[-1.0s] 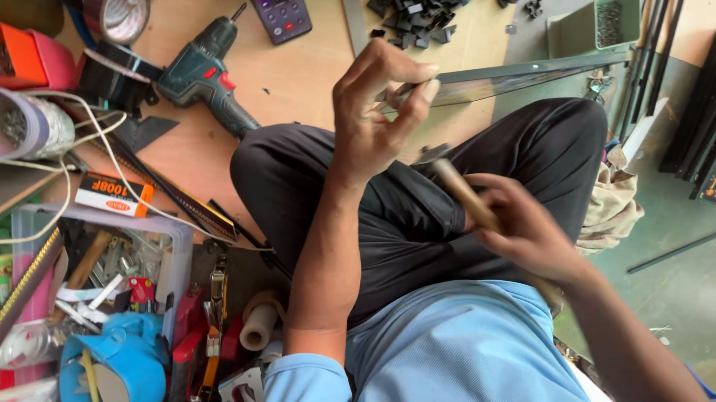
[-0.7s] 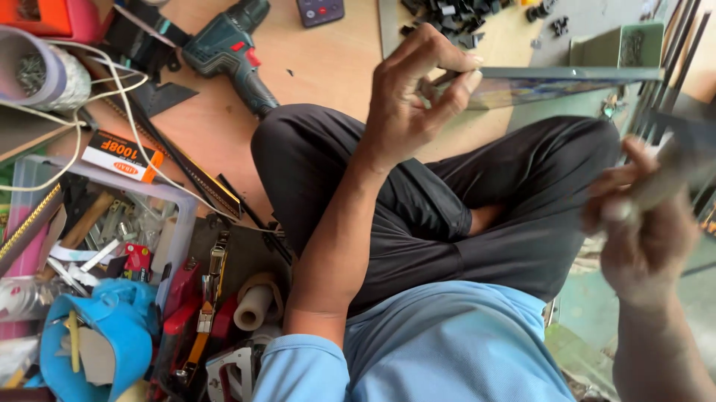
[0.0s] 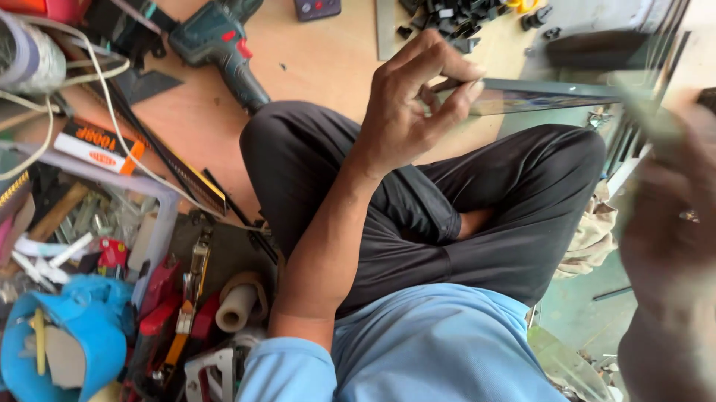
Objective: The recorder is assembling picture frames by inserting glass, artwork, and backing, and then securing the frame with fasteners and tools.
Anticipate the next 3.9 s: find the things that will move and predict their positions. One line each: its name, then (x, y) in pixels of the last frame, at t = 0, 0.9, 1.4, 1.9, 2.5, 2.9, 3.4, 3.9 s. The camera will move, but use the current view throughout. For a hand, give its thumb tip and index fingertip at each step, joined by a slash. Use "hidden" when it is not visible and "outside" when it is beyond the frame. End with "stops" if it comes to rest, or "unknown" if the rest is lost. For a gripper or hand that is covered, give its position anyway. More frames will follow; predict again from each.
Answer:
black picture frame: (531, 96) (535, 106) (518, 100) (485, 107) (472, 102) (440, 94) (416, 83) (427, 73)
wooden-handled hammer: (649, 117) (649, 130) (550, 201) (494, 211) stops
left hand: (474, 83)/(476, 80) (462, 98)/(459, 82) (445, 99)/(449, 84) (408, 80)/(408, 82) (407, 76)/(413, 76) (350, 57)/(360, 59) (519, 124)/(481, 83) (528, 94)/(483, 83)
right hand: (635, 151)/(638, 117) (646, 190)/(635, 179) (549, 227)/(556, 212) (467, 187)/(494, 136) (506, 119)/(587, 9) (521, 145)/(518, 96) (474, 68)/(468, 47) (463, 48)/(463, 34)

